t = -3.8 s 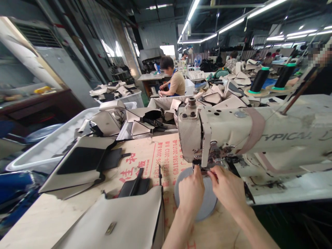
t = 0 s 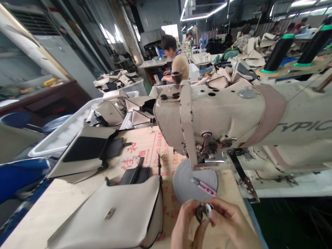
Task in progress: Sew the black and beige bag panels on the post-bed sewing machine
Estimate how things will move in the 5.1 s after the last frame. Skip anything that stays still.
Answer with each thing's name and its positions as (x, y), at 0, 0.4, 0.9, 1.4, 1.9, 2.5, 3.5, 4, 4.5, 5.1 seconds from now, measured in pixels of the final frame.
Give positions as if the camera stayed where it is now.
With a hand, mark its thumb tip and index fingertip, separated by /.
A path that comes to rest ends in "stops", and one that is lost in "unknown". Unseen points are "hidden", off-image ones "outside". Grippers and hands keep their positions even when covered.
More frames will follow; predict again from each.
pink thread snips: (204, 187) (204, 187) (204, 187) (204, 187) (198, 184) (218, 186) (215, 162) (221, 159) (220, 160) (215, 162)
metal bobbin case: (200, 212) (198, 216) (184, 210) (178, 201) hidden hidden (187, 197) stops
silver bobbin: (209, 210) (220, 200) (251, 223) (215, 204) (197, 195) stops
left hand: (205, 221)/(201, 208) (205, 231)/(200, 211) (193, 223)/(186, 207) (184, 208)/(180, 197) (188, 206)/(192, 193) (194, 213)/(203, 197) (194, 221)/(201, 211) (196, 221)/(202, 212) (196, 223)/(202, 214) (195, 173)/(194, 159)
right hand: (210, 212)/(204, 209) (228, 203)/(215, 203) (272, 230)/(251, 232) unknown

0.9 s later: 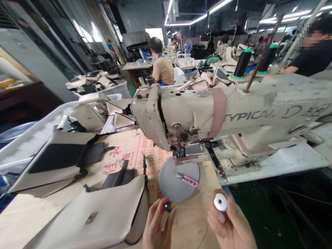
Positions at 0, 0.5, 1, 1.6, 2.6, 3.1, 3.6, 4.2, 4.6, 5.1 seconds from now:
pink thread snips: (188, 180) (188, 180) (181, 180) (198, 178) (194, 157) (198, 153) (197, 154) (193, 156) (195, 155) (193, 197)
metal bobbin case: (168, 206) (163, 200) hidden hidden (172, 195) stops
silver bobbin: (220, 202) (196, 195) (182, 191) stops
left hand: (174, 213)/(169, 200) (167, 202)/(163, 194) (171, 201)/(175, 189) (178, 207)/(186, 192) (178, 214)/(185, 205) (180, 214)/(186, 206) (180, 216)/(185, 207) (176, 169)/(175, 156) (175, 169)/(178, 160) (172, 214)/(173, 217)

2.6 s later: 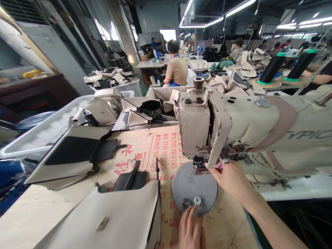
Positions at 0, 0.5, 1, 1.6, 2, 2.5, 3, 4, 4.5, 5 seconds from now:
pink thread snips: (219, 166) (225, 162) (225, 164) (221, 166) (226, 166) (221, 217) (229, 234) outside stops
metal bobbin case: (187, 203) (187, 203) (187, 203) (187, 203) (187, 203) (187, 203) (187, 203) (187, 203) (188, 206) (211, 216)
silver bobbin: (197, 201) (197, 201) (197, 201) (197, 201) (197, 201) (197, 201) (197, 199) (230, 220) (215, 227) (212, 220)
left hand: (197, 228)/(204, 218) (198, 228)/(204, 219) (199, 230)/(204, 220) (199, 177)/(198, 163) (198, 177)/(200, 167) (193, 228)/(194, 232) (197, 243)/outside (184, 223)/(185, 209) (196, 210)/(194, 201) (220, 241)/(215, 219)
right hand: (209, 165)/(212, 166) (216, 163)/(218, 166) (215, 164)/(217, 166) (212, 166)/(213, 165) (214, 165)/(215, 165) (218, 214)/(215, 206) (200, 206)/(196, 204) (238, 231)/(237, 236) (225, 238)/(217, 234) (225, 236)/(223, 232)

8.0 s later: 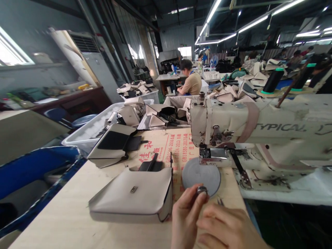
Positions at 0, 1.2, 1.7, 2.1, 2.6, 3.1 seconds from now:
metal bobbin case: (202, 191) (206, 155) hidden hidden hidden hidden
left hand: (204, 198)/(205, 190) (204, 164)/(208, 165) (203, 170)/(208, 165) (203, 167)/(208, 162) (202, 168)/(207, 163) (204, 165)/(209, 160)
right hand: (209, 241)/(206, 237) (210, 153)/(209, 153) (206, 150)/(206, 149) stops

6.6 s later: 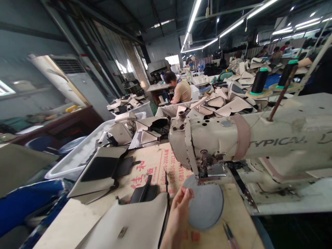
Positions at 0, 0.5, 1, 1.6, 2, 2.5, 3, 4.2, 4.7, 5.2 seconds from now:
pink thread snips: (230, 236) (230, 236) (215, 210) (200, 184) (200, 184) (204, 186) (201, 185) hidden (235, 230) (224, 181)
left hand: (188, 189)/(189, 197) (180, 205)/(182, 215) (177, 209)/(179, 215) (177, 215)/(180, 224) (171, 206)/(175, 215) (173, 207)/(175, 217) (170, 207)/(173, 218) (182, 189)/(181, 186) (167, 182)/(173, 192) (177, 201)/(176, 195)

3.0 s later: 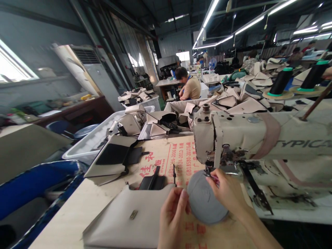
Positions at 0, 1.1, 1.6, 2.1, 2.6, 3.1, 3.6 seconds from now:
pink thread snips: (213, 178) hidden (247, 225) (236, 177) (267, 210) (239, 196) hidden
hinged metal sewing guide arm: (255, 187) (255, 187) (255, 187) (255, 187) (255, 187) (232, 177) (224, 168)
left hand: (187, 194)/(188, 204) (194, 180)/(193, 177) (180, 172)/(185, 181) (187, 191)/(186, 185) (202, 198)/(205, 193) (201, 211)/(205, 209) (203, 173)/(204, 172)

